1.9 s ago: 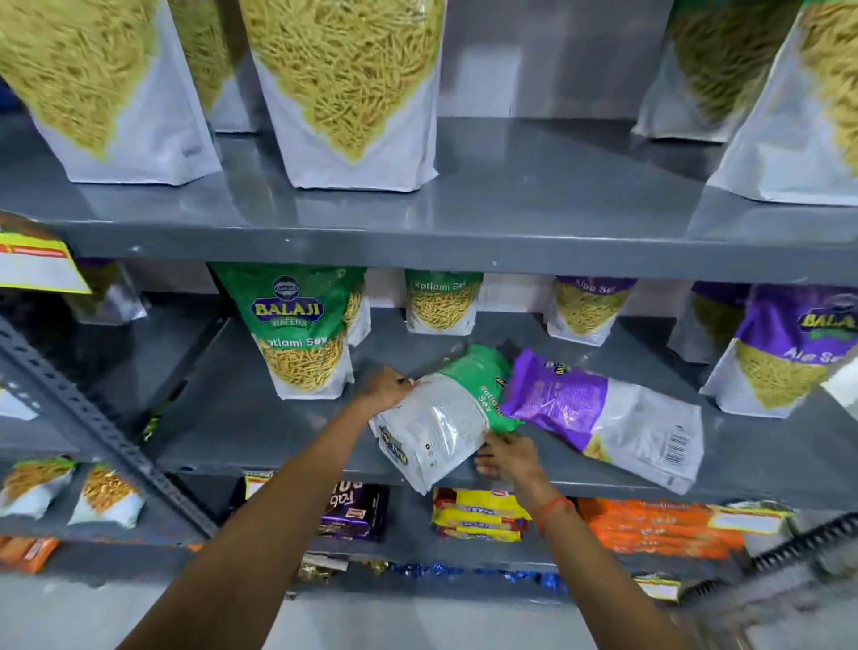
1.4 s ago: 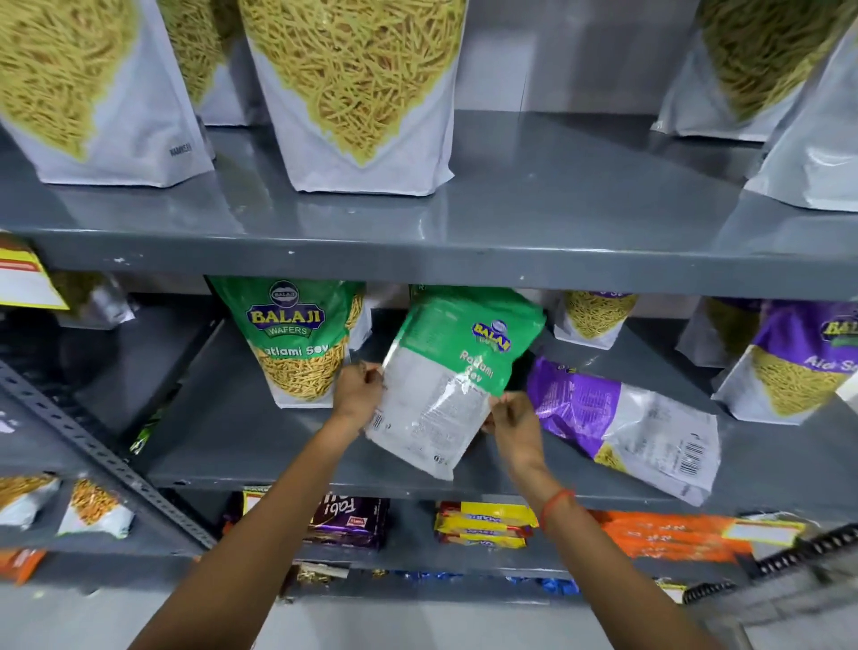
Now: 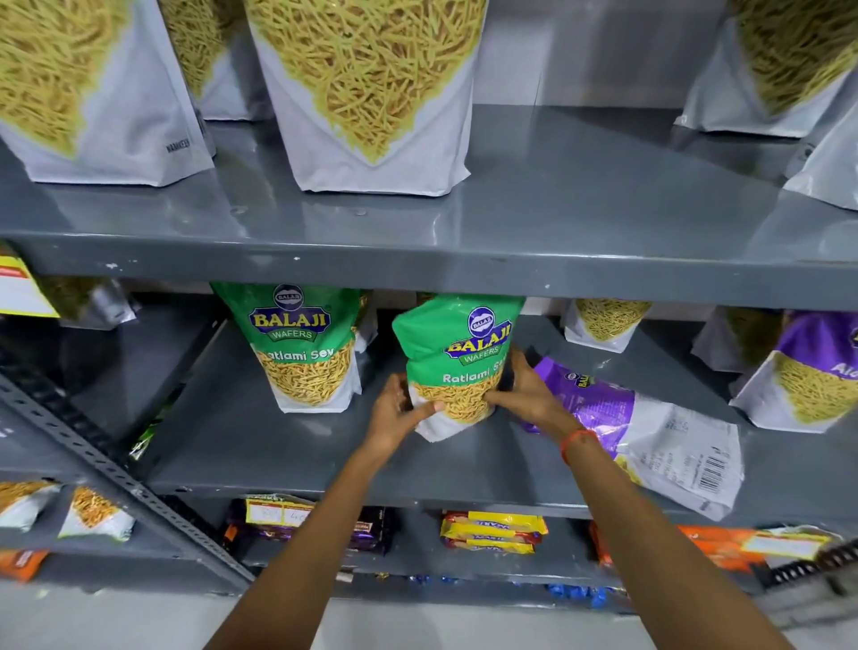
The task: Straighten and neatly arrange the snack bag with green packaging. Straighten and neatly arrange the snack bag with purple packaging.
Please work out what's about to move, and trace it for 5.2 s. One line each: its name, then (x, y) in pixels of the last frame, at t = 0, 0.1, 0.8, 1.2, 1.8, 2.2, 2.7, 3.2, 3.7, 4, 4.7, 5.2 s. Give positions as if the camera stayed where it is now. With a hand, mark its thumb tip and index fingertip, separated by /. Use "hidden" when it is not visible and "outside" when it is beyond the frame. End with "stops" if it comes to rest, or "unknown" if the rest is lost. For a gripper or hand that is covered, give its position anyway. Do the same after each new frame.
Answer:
purple Balaji Aloo Sev bag: (641, 433) (641, 433) (641, 429) (620, 432) (640, 380) (652, 364) (651, 372) (638, 370) (674, 353) stops
purple Balaji Aloo Sev bag: (807, 373) (807, 373) (807, 373) (807, 373) (807, 373) (807, 373) (807, 373) (807, 373) (807, 373) (807, 373) outside outside
left hand: (442, 408)/(422, 378) (436, 398)/(425, 371) (530, 436)/(480, 405) (635, 462)/(643, 477) (627, 407)/(641, 412) (625, 386)/(609, 375) (702, 424)/(614, 376) (625, 406)/(600, 377) (713, 402)/(671, 355) (793, 424)/(742, 371) (844, 487)/(817, 463) outside/(840, 478)
right hand: (484, 404)/(499, 355) (480, 405)/(499, 366) (560, 416)/(569, 385) (672, 396)/(665, 406) (712, 381)/(695, 382) (714, 405)/(698, 394) (692, 456)/(685, 447) (650, 419)/(672, 378) (739, 394)/(764, 362) (841, 432)/outside outside outside

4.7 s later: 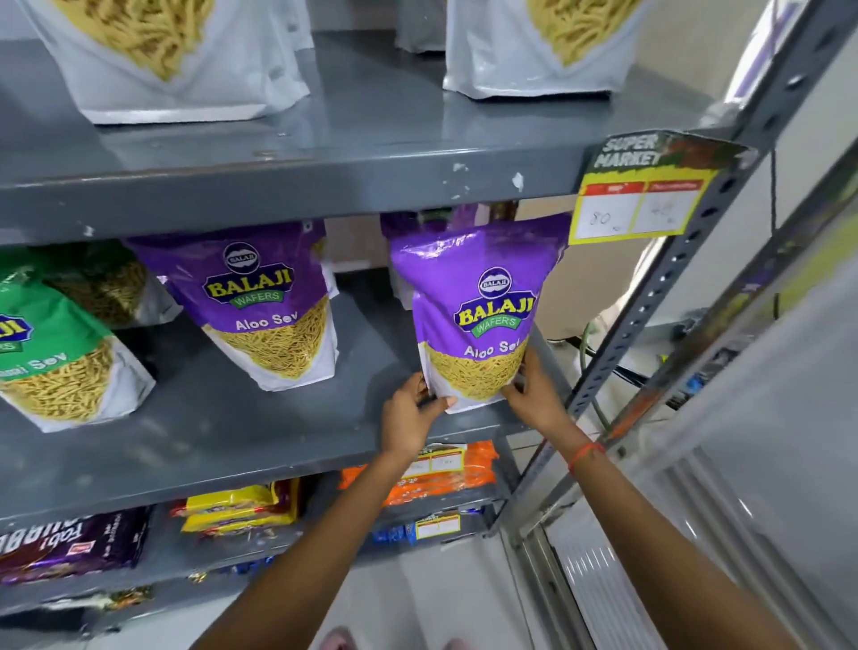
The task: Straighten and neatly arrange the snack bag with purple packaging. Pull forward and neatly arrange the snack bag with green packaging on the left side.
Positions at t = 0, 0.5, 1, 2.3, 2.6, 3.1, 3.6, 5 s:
green Balaji Ratlami Sev bag: (51, 351) (51, 351) (51, 351) (51, 351) (51, 351) (51, 351) (46, 336) outside
purple Balaji Aloo Sev bag: (257, 303) (257, 303) (257, 303) (304, 350) (299, 351) (299, 383) stops
purple Balaji Aloo Sev bag: (480, 315) (497, 328) (524, 324) (524, 324) (524, 324) (524, 324) (524, 324) hidden
left hand: (453, 401)/(441, 383) (465, 415)/(450, 394) (371, 375)/(311, 332) (278, 455)/(268, 428) (270, 456)/(252, 418) (34, 431)/outside (23, 426)/(28, 406) outside
right hand: (496, 378)/(509, 346) (513, 399)/(520, 365) (433, 377)/(431, 338) (350, 426)/(347, 403) (369, 432)/(360, 405) (122, 432)/(109, 398) (91, 394)/(115, 362) outside

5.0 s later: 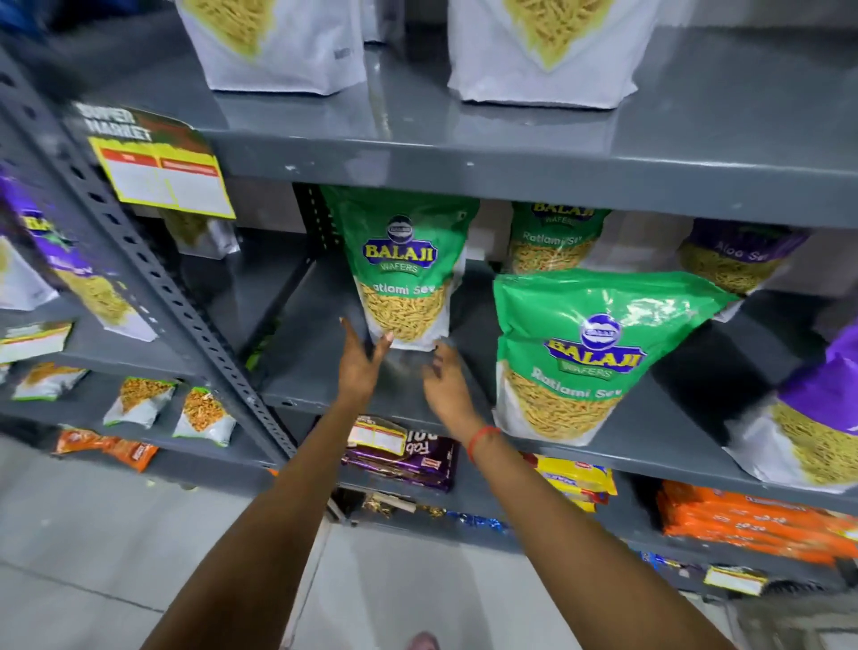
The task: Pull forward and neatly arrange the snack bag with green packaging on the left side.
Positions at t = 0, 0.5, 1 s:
green Balaji Ratlami Sev bag: (401, 268) (387, 282) (354, 318)
left hand: (391, 335)/(351, 318) (370, 359)/(364, 357) (347, 395)/(342, 382)
right hand: (424, 371)/(437, 343) (417, 361)/(429, 331) (394, 402)/(405, 368)

